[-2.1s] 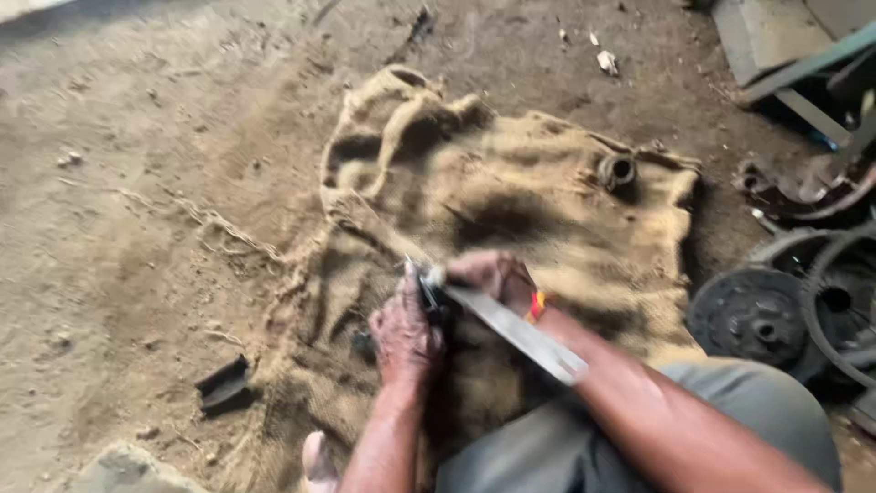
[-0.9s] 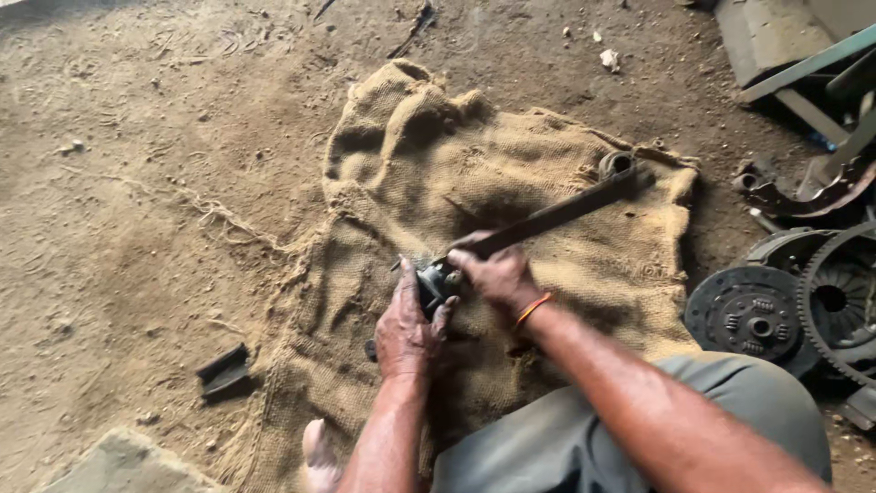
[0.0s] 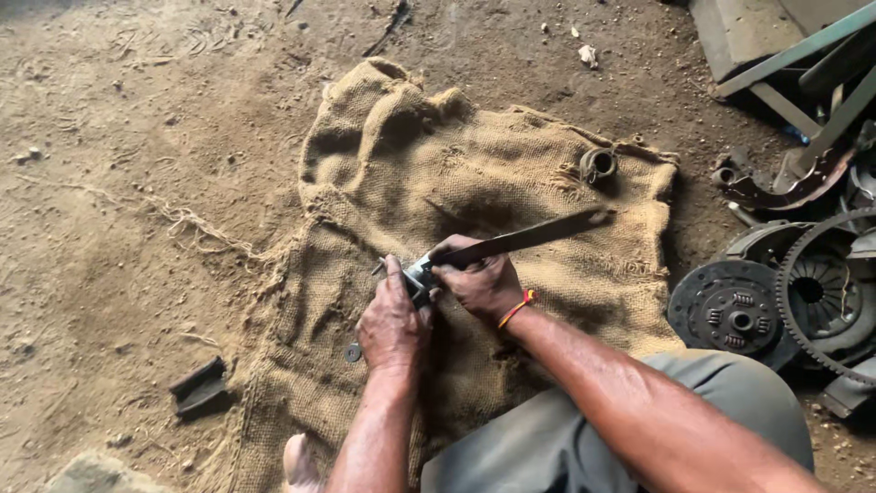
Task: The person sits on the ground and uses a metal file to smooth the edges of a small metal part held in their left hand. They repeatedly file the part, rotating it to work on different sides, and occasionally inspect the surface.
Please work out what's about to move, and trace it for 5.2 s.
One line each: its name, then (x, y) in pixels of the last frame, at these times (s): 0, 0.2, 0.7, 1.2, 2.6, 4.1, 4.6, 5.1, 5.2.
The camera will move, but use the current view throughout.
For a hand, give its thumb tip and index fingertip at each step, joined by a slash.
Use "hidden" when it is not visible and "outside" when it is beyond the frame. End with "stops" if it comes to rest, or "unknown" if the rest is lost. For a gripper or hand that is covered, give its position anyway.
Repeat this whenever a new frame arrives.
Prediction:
long flat metal file blade: (517, 240) (524, 230) (528, 217) (497, 238) (540, 204) (514, 215) (526, 190) (503, 192) (498, 221)
left hand: (435, 294)/(386, 256) (437, 293)/(386, 256) (428, 295)/(387, 255) (433, 295)/(386, 257) (435, 300)/(389, 258) (439, 305)/(392, 262) (467, 313)/(371, 272) (459, 308)/(387, 271) (457, 308)/(396, 268)
right hand: (433, 267)/(430, 260) (450, 248)/(447, 244) (448, 249)/(447, 244) (441, 254)/(444, 248) (447, 244)/(445, 241) (434, 273)/(436, 264) (438, 262)/(436, 258) (442, 274)/(440, 268) (436, 266)/(433, 259)

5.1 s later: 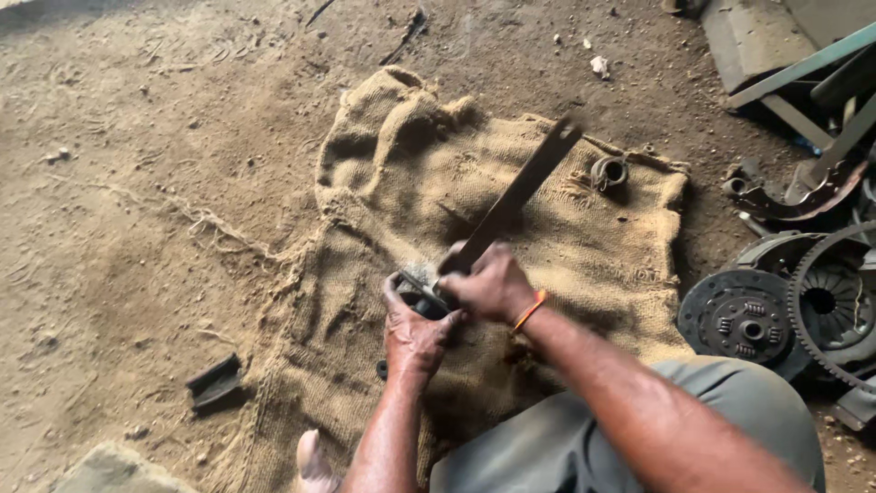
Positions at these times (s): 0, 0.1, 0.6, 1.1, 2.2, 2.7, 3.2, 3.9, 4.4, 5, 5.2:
long flat metal file blade: (512, 200) (506, 228) (524, 227) (533, 231) (497, 219) (535, 201) (537, 204) (537, 209) (507, 226) (570, 179) (533, 186)
right hand: (449, 280)/(447, 274) (443, 272)/(441, 265) (435, 277)/(442, 263) (449, 303)/(449, 292) (432, 272)/(433, 267) (448, 255)/(448, 253) (447, 262)/(444, 259) (452, 255)/(452, 254) (443, 269)/(443, 267) (472, 237)/(470, 239) (457, 254)/(456, 251)

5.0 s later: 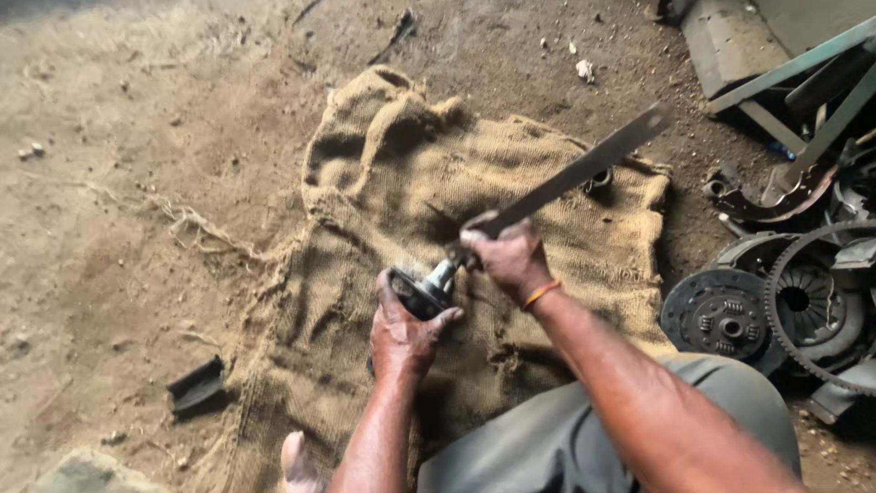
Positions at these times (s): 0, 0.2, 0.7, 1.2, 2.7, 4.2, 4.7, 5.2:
long flat metal file blade: (564, 181) (528, 187) (559, 170) (554, 166) (427, 223) (410, 233) (405, 246) (406, 230)
left hand: (460, 312)/(386, 268) (459, 310)/(387, 265) (456, 314)/(380, 268) (457, 307)/(369, 267) (406, 316)/(382, 266) (405, 307)/(378, 269) stops
right hand: (467, 237)/(466, 238) (452, 254)/(452, 250) (462, 232)/(459, 229) (472, 228)/(472, 238) (459, 274)/(454, 240) (438, 275)/(427, 244) (443, 289)/(431, 255) (431, 269)/(423, 241)

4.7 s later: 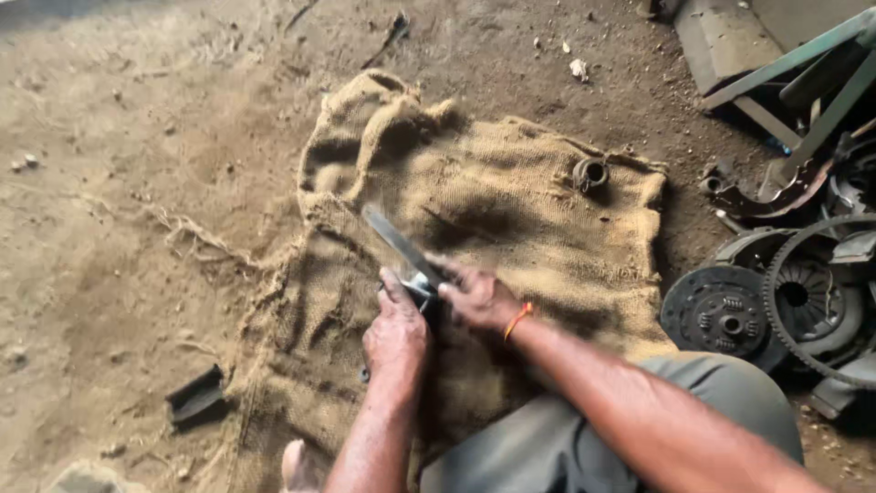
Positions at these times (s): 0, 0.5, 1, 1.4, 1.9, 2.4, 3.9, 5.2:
long flat metal file blade: (404, 246) (404, 231) (421, 218) (423, 203) (415, 243) (420, 240) (406, 252) (404, 250)
left hand: (405, 311)/(374, 266) (403, 305)/(375, 269) (403, 308)/(373, 269) (442, 319)/(369, 267) (438, 296)/(376, 285) (429, 307)/(396, 281) (437, 303)/(373, 275) (426, 292)/(374, 260)
right hand: (442, 290)/(429, 256) (430, 269)/(421, 242) (445, 261)/(439, 232) (454, 261)/(448, 220) (448, 284)/(436, 246) (456, 287)/(441, 247) (442, 293)/(433, 260) (440, 295)/(428, 260)

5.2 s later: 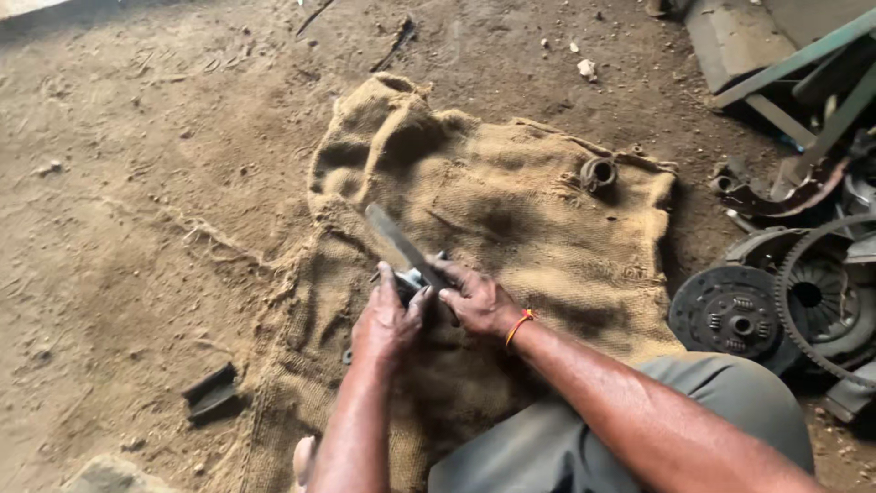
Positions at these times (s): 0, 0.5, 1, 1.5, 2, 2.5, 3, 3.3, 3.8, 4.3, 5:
long flat metal file blade: (408, 251) (411, 249) (423, 252) (420, 266) (416, 263) (416, 258) (407, 261) (412, 259) (427, 243) (437, 228) (421, 248)
left hand: (429, 292)/(378, 261) (431, 294)/(380, 260) (427, 293)/(379, 261) (426, 292)/(377, 261) (429, 300)/(378, 263) (432, 305)/(379, 262) (434, 316)/(384, 266) (437, 317)/(376, 269) (437, 318)/(377, 277) (432, 322)/(357, 278) (438, 313)/(374, 271)
right hand: (444, 295)/(431, 260) (446, 295)/(434, 257) (461, 305)/(449, 264) (456, 318)/(443, 280) (444, 306)/(429, 265) (449, 304)/(438, 268) (448, 306)/(433, 266) (451, 304)/(438, 263) (453, 295)/(448, 254) (457, 281)/(454, 238) (452, 295)/(443, 258)

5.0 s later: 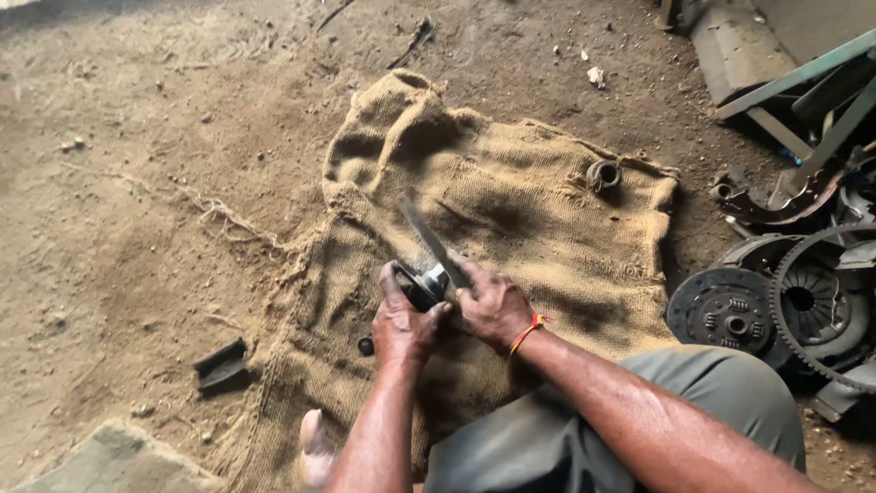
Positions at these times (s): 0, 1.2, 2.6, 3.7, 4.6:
long flat metal file blade: (433, 242) (404, 239) (451, 226) (422, 268) (415, 264)
left hand: (446, 307)/(386, 264) (443, 303)/(379, 259) (445, 302)/(368, 263) (444, 300)/(374, 259) (445, 300)/(374, 260)
right hand: (461, 289)/(454, 253) (464, 301)/(443, 260) (476, 270)/(465, 225) (473, 309)/(442, 266) (473, 300)/(438, 264)

